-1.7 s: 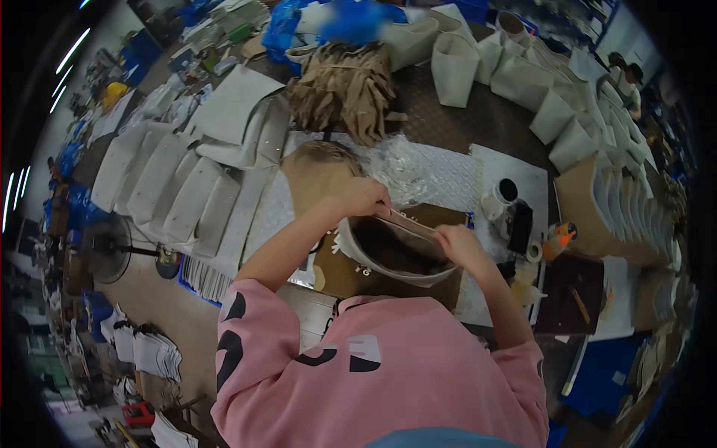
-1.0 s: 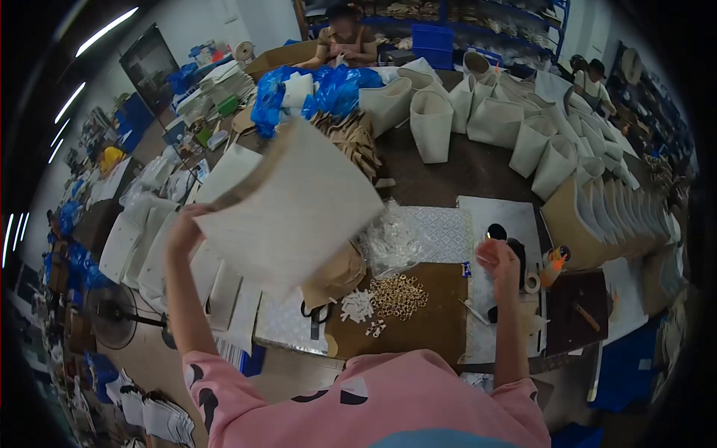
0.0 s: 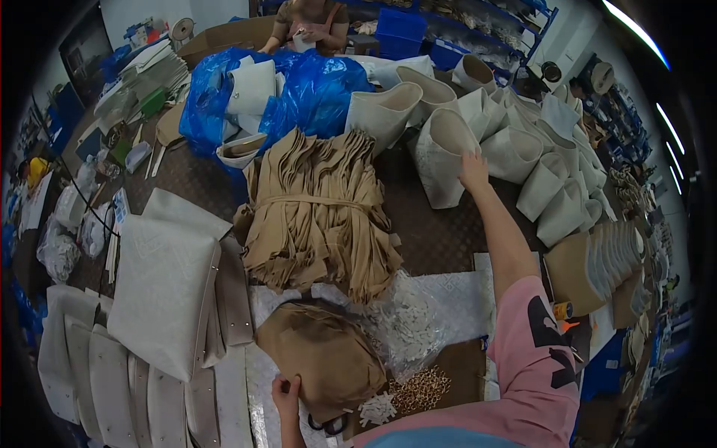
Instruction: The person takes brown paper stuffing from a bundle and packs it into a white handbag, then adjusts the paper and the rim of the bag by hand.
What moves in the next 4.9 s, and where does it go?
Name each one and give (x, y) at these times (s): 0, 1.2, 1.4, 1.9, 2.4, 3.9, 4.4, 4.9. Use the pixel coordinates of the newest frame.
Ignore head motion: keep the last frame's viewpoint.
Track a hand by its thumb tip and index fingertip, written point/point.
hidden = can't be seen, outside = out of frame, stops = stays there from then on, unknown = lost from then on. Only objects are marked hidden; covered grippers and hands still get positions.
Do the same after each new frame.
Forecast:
white handbag: (444, 159) (494, 355) (492, 358) (498, 364) (499, 362) (492, 373) (493, 371) (484, 365)
brown paper stuffing: (323, 358) (563, 413) (582, 417) (527, 371) (536, 376) (532, 379) (537, 380) (525, 374)
left hand: (295, 376)/(291, 377) (499, 408)/(516, 383) (544, 409)/(553, 379) (480, 312)/(474, 311) (499, 362)/(508, 327) (502, 380)/(509, 378) (502, 389)/(507, 381) (485, 383)/(490, 373)
right hand: (463, 174)/(464, 155) (504, 405)/(509, 401) (491, 409)/(494, 399) (498, 416)/(504, 408) (496, 416)/(502, 411) (526, 392)/(536, 384) (521, 396)/(535, 385) (515, 394)/(515, 388)

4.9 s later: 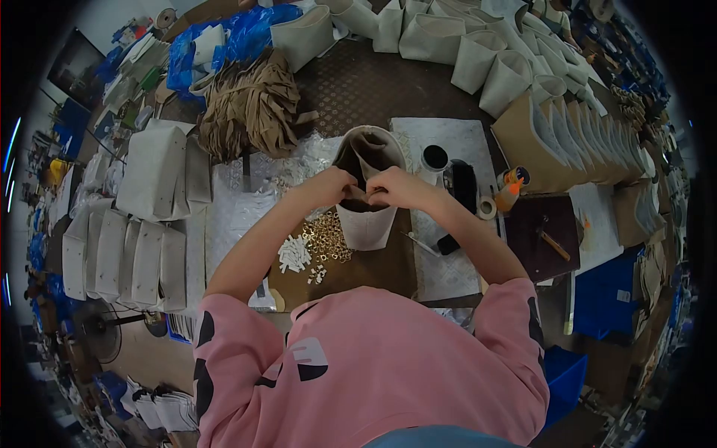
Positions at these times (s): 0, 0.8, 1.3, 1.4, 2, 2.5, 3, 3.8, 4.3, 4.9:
white handbag: (367, 193) (369, 192) (365, 193) (364, 194) (364, 191) (366, 190) (367, 192) (368, 190) (323, 186) (314, 225)
brown paper stuffing: (366, 170) (371, 172) (366, 172) (365, 173) (363, 170) (367, 167) (369, 170) (369, 183) (322, 182) (318, 200)
left hand: (345, 194)/(354, 188) (334, 205)/(350, 202) (327, 209)/(343, 206) (334, 215)/(344, 207) (352, 217)/(349, 210) (358, 218)/(359, 206) (358, 215)/(360, 203) (394, 168)/(402, 166) (269, 187)/(275, 160) (303, 231)/(315, 211)
right hand: (372, 203)/(375, 199) (373, 227)/(373, 213) (373, 219)/(379, 211) (373, 218)/(380, 210) (370, 219)/(377, 210) (377, 215)/(379, 199) (381, 212)/(383, 205) (357, 233)/(353, 228) (361, 132)/(354, 131) (310, 233)/(306, 228)

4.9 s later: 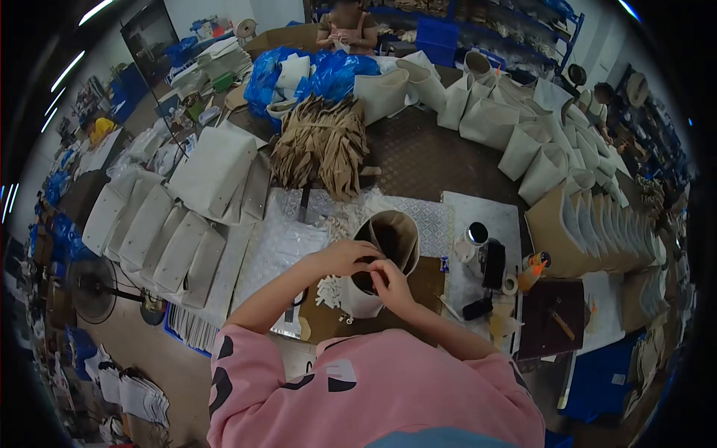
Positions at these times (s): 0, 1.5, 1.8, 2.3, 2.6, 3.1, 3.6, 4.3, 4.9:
left hand: (366, 269)/(380, 255) (351, 270)/(360, 271) (349, 269)/(361, 275) (347, 270)/(360, 277) (345, 274)/(351, 273) (347, 278)/(349, 270) (361, 285)/(363, 276) (362, 281)/(361, 274) (393, 210)/(396, 202)
right hand: (373, 272)/(372, 267) (361, 279)/(367, 276) (367, 296)/(368, 286) (365, 295)/(367, 288) (368, 291)/(373, 288) (369, 286)/(375, 284) (374, 290)/(380, 276) (372, 277)/(377, 273) (362, 292)/(359, 287)

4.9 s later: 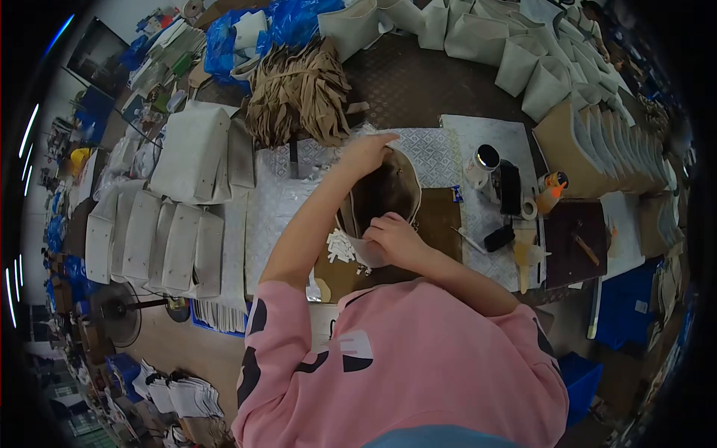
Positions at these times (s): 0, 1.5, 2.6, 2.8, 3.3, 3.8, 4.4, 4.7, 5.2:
white handbag: (380, 206) (355, 225) (360, 227) (363, 226) (364, 227) (364, 227) (357, 235) (364, 222) (360, 250)
brown paper stuffing: (381, 194) (351, 218) (357, 221) (363, 222) (366, 223) (365, 224) (355, 233) (361, 222) (346, 245)
left hand: (389, 146)/(392, 137) (318, 196)/(318, 189) (342, 192)/(339, 189) (357, 189)/(356, 185) (367, 193)/(359, 188) (371, 193)/(366, 191) (303, 224)/(307, 214) (366, 274)/(358, 268) (388, 269)/(394, 250)
right hand: (373, 246)/(368, 241) (365, 196)/(362, 193) (363, 188)/(369, 182) (369, 191)/(368, 174) (393, 188)/(390, 180) (381, 190)/(383, 185) (400, 194)/(410, 197) (328, 154)/(328, 153) (330, 234)/(317, 209)

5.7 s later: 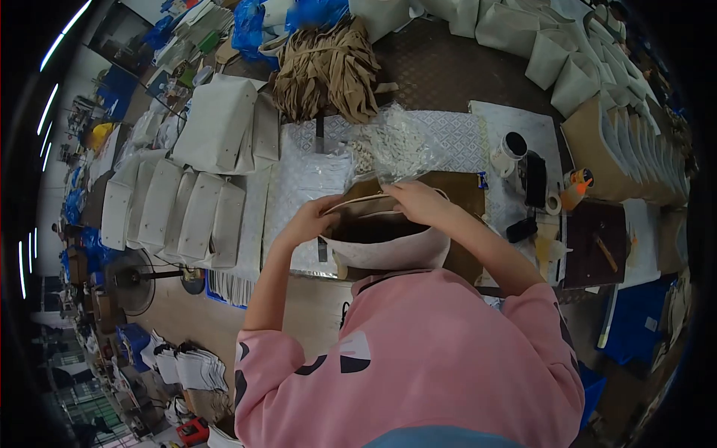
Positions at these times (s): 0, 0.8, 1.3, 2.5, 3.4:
brown paper stuffing: (376, 221) (385, 210) (384, 214) (378, 218) (390, 214)
left hand: (335, 218)/(341, 194) (347, 187)/(359, 177) (342, 201)/(366, 199) (359, 192)/(357, 188) (397, 189)/(393, 184)
right hand: (397, 210)/(386, 186) (408, 198)/(401, 189) (394, 211)/(388, 190) (385, 195)/(392, 193) (409, 190)/(415, 186)

